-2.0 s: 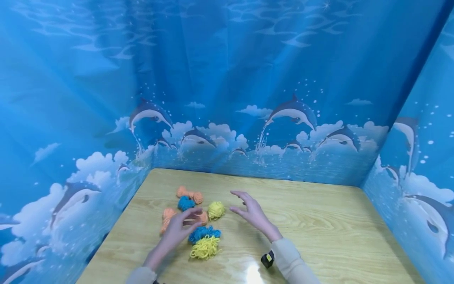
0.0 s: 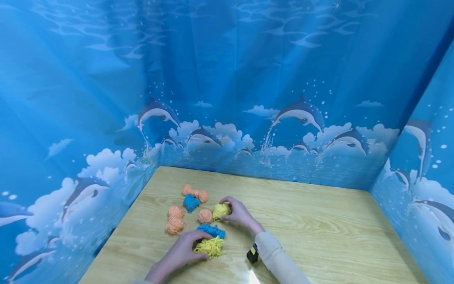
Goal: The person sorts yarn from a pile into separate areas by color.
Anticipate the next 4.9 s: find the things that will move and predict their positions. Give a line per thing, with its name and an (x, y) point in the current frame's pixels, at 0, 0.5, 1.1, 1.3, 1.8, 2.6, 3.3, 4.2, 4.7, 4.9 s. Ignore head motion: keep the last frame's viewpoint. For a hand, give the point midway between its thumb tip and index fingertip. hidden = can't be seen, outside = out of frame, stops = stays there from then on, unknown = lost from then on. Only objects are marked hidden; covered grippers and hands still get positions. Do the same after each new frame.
yellow yarn ball: (221, 211) (221, 211) (229, 205) (236, 204) (251, 201) (279, 198) (288, 204) stops
loose yellow yarn bundle: (210, 247) (210, 248) (210, 248) (210, 248) (209, 248) (209, 248) (209, 247) (213, 238) (217, 228) (218, 225)
left hand: (210, 248) (210, 249) (210, 249) (210, 249) (211, 248) (211, 249) (210, 249) (213, 239) (217, 229) (218, 226)
right hand: (219, 212) (220, 212) (229, 206) (236, 204) (251, 201) (280, 199) (289, 204) stops

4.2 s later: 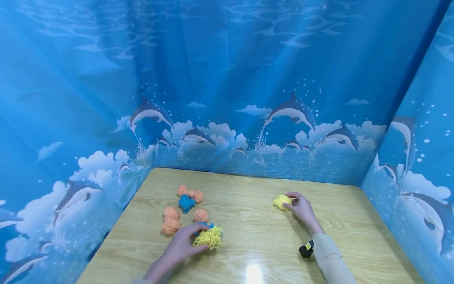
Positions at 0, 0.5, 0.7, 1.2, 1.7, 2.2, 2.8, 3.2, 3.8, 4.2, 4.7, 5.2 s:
loose yellow yarn bundle: (209, 237) (212, 227) (214, 224) (219, 217) (228, 209) (239, 199) (251, 188) (259, 184) (264, 185) (266, 187) (269, 193) (272, 195)
left hand: (209, 238) (212, 228) (214, 226) (219, 217) (229, 210) (239, 199) (250, 189) (258, 185) (264, 187) (265, 189) (267, 194) (266, 196)

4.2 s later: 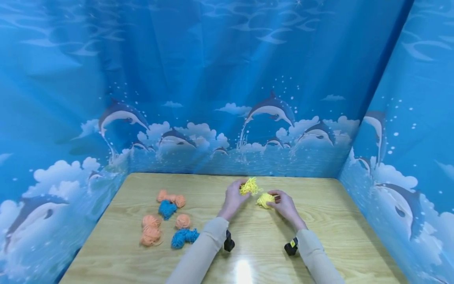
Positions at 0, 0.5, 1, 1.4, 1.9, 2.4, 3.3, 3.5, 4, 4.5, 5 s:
loose yellow yarn bundle: (249, 187) (253, 193) stops
left hand: (249, 188) (251, 193) (250, 195) (251, 196) (250, 192) (240, 189) (215, 191) (209, 191) (193, 194) (177, 196) (171, 204)
right hand: (268, 199) (268, 198) (268, 199) (267, 198) (269, 194) (264, 193) (242, 205) (237, 206) (223, 209) (207, 216) (196, 224)

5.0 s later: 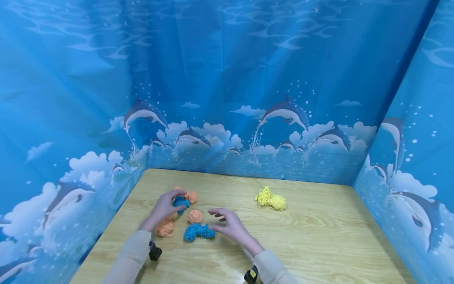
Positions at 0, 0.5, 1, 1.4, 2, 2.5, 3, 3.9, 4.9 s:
long blue yarn skein: (199, 232) (198, 232) (197, 232) (196, 234) (196, 234) (201, 229) (213, 226) (240, 219) (267, 220)
right hand: (208, 220) (203, 226) (198, 231) (198, 233) (198, 234) (203, 229) (215, 225) (242, 221) (270, 221)

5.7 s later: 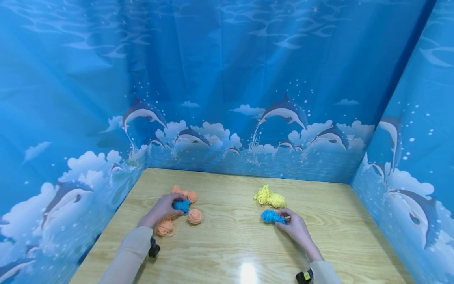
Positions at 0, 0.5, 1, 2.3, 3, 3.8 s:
small blue yarn ball: (181, 205) (181, 205) (185, 203) (199, 200) (209, 206) (221, 208)
left hand: (184, 206) (185, 206) (189, 202) (202, 200) (212, 206) (225, 209)

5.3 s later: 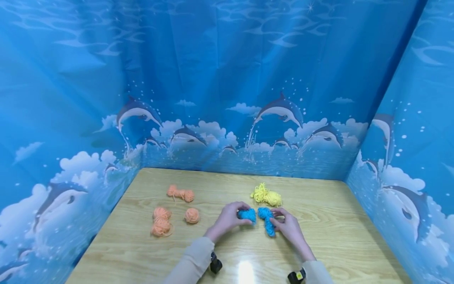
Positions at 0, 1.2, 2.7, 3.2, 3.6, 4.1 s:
left hand: (252, 216) (256, 221) (236, 203) (222, 200) (209, 198) (192, 198)
right hand: (270, 216) (270, 217) (263, 209) (256, 208) (249, 207) (238, 208)

